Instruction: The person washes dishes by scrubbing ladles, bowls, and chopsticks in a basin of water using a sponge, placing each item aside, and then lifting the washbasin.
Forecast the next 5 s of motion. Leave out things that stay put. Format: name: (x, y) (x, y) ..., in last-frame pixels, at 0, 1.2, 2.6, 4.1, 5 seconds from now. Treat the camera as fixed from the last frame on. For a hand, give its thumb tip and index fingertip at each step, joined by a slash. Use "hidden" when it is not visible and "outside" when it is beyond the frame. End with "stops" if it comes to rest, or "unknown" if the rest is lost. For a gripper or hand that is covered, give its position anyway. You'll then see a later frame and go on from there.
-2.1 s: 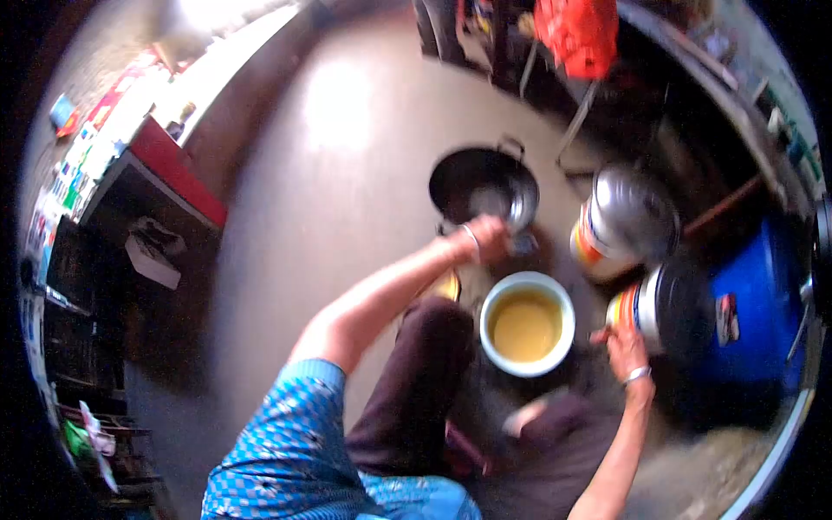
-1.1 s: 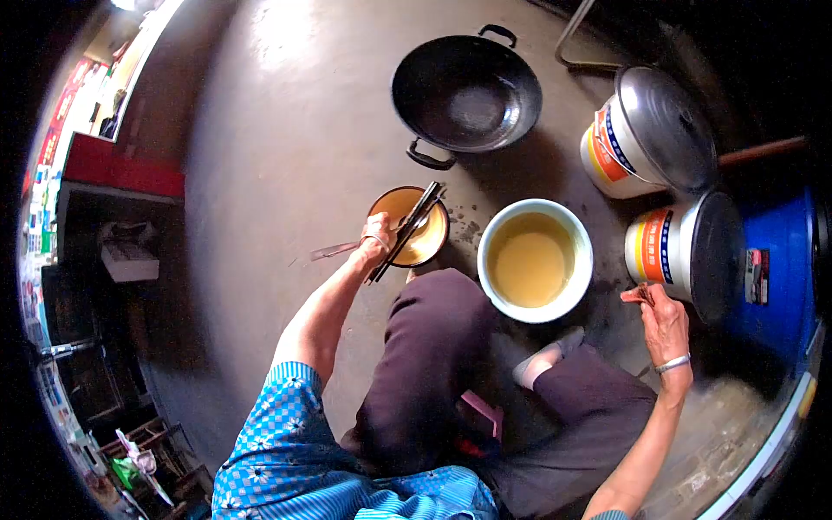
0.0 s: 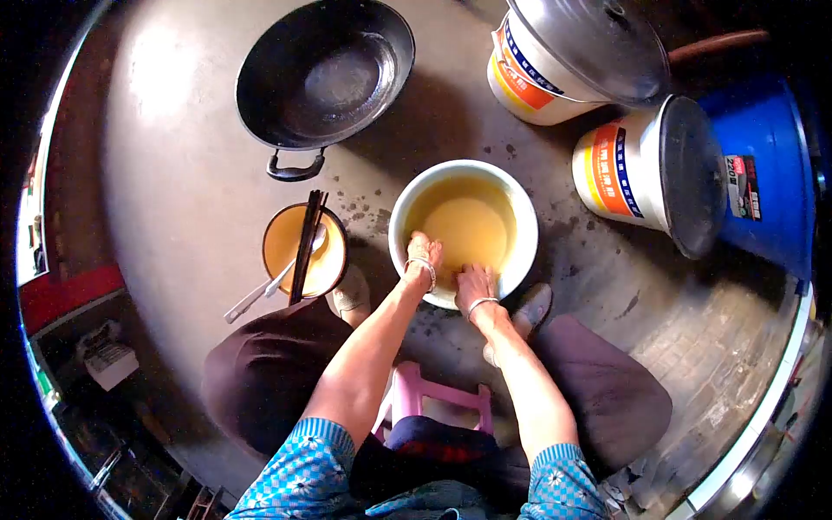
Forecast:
white bowl with blue floral pattern: hidden (469, 235) (458, 242) (511, 333) (501, 351)
left hand: (432, 236)/(431, 245) (442, 250)/(441, 240) (433, 249)/(433, 240) (459, 321)/(483, 301) (485, 361)/(504, 345)
right hand: (466, 286)/(463, 281) (461, 266)/(447, 251) (465, 246)/(457, 228) (581, 309)/(577, 294) (569, 310)/(553, 288)

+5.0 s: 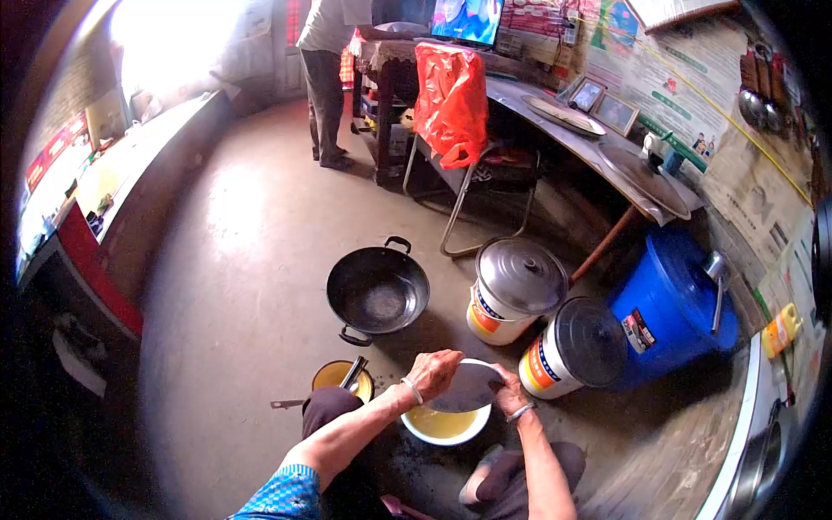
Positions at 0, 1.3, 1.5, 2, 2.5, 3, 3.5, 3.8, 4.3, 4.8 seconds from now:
bunch of dark chopsticks: (352, 374) (352, 374) (352, 374) (352, 374) (352, 374) (352, 374) (352, 374) (348, 377) (342, 382) (342, 388)
white bowl with blue floral pattern: (463, 386) (472, 342) (467, 347) (436, 325) (415, 341) (429, 337) (434, 332) (407, 323) (296, 356) (268, 382)
left hand: (456, 365)/(462, 359) (449, 328)/(449, 329) (448, 327)/(444, 330) (412, 305)/(414, 309) (390, 320)/(393, 328) (412, 315)/(406, 329) (416, 313)/(414, 323) (381, 304)/(385, 311) (271, 349)/(273, 355) (246, 376)/(249, 380)
right hand: (495, 385)/(483, 369) (486, 370)/(482, 362) (488, 368)/(487, 361) (476, 354)/(475, 359) (475, 369)/(476, 358) (471, 360)/(467, 375) (473, 363)/(470, 379) (450, 390)/(451, 384) (354, 382)/(344, 371) (329, 389)/(332, 389)

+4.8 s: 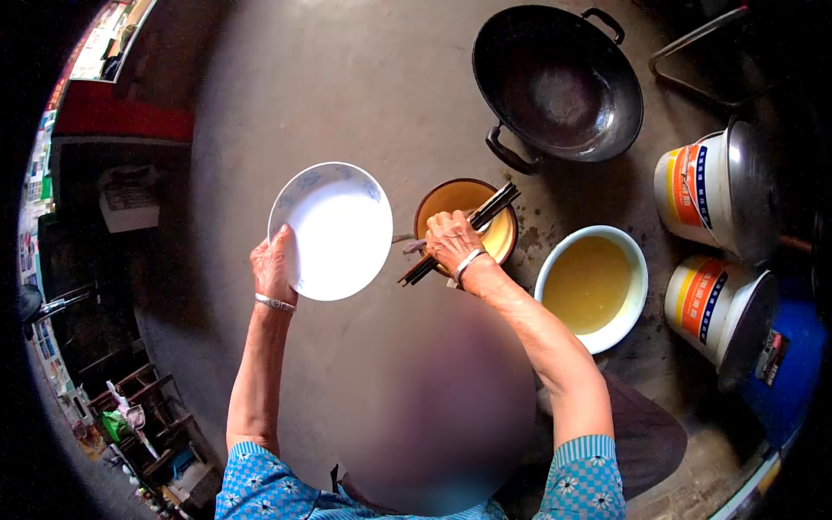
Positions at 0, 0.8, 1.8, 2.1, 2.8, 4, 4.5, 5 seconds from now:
bunch of dark chopsticks: (460, 233) (555, 256) (523, 265) (486, 260) (461, 243) (474, 243) stops
white bowl with blue floral pattern: (330, 231) (401, 235) (464, 228) (468, 226) (467, 226) (457, 230) stops
small reddish dish sponge: hidden hidden hidden hidden hidden hidden (561, 311) (615, 323)
left hand: (290, 227)/(296, 230) (354, 213)/(355, 234) (421, 204)/(415, 204) (423, 207)/(420, 205) (426, 207)/(419, 208) (411, 211)/(404, 206) (548, 230)/(543, 225) (544, 293)/(530, 281)
right hand: (439, 235)/(444, 234) (547, 245)/(547, 247) (503, 262)/(507, 262) (462, 269)/(469, 267) (444, 251)/(448, 247) (516, 240)/(521, 231) (568, 313)/(566, 307) (613, 335)/(610, 328)

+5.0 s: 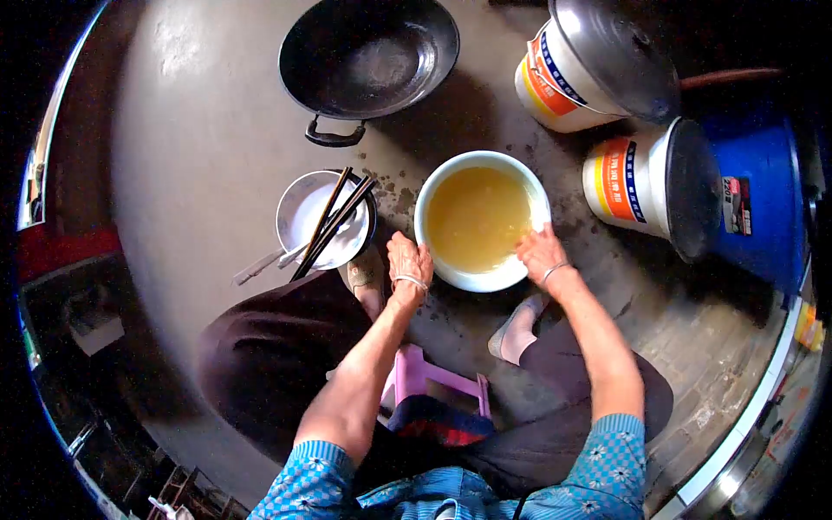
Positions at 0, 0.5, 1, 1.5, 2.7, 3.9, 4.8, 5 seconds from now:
pale blue washbasin: (482, 221) (480, 220) (483, 222) (482, 219) (483, 222) (484, 248) stops
small reddish dish sponge: (525, 242) (524, 200) (454, 262) (451, 210) (479, 227) (510, 241) (507, 251) (503, 244)
left hand: (423, 243)/(406, 238) (423, 237)/(419, 236) (423, 234)/(419, 236) (424, 236)/(420, 238) (427, 256)/(415, 253) (471, 318)/(460, 292) (483, 319)/(470, 293) (477, 315)/(462, 291)
right hand: (528, 255)/(523, 249) (529, 219)/(523, 203) (458, 268)/(454, 265) (447, 227)/(449, 222) (482, 228)/(481, 228) (518, 224)/(509, 246) (519, 218)/(509, 232) (508, 227)/(507, 219)

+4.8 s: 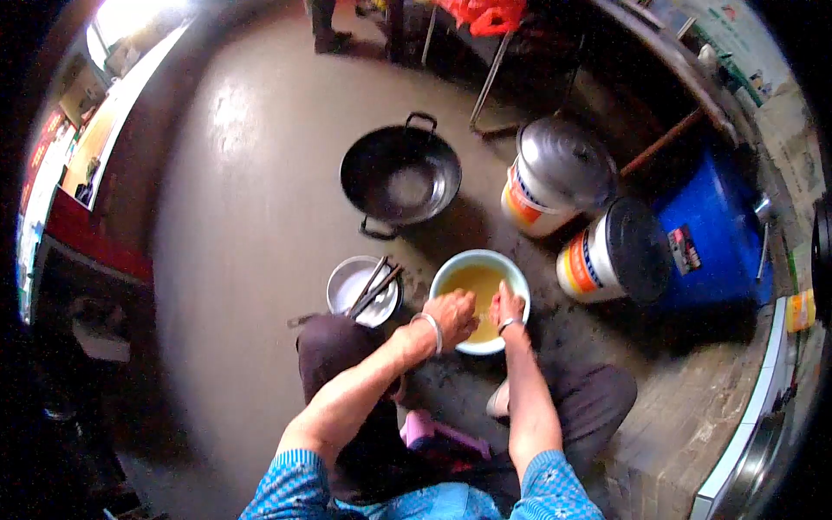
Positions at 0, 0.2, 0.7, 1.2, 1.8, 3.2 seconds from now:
pale blue washbasin: (480, 302) (480, 302) (481, 300) (478, 304) (478, 300) (456, 205)
left hand: (478, 322)/(469, 307) (474, 321)/(465, 307) (443, 316)/(430, 315) (447, 327)/(442, 321) (443, 317)/(445, 313) (424, 231)/(424, 236)
right hand: (501, 286)/(496, 296) (496, 296)/(495, 292) (526, 308)/(536, 304) (508, 327)/(514, 328) (508, 327)/(511, 327) (509, 216)/(514, 211)

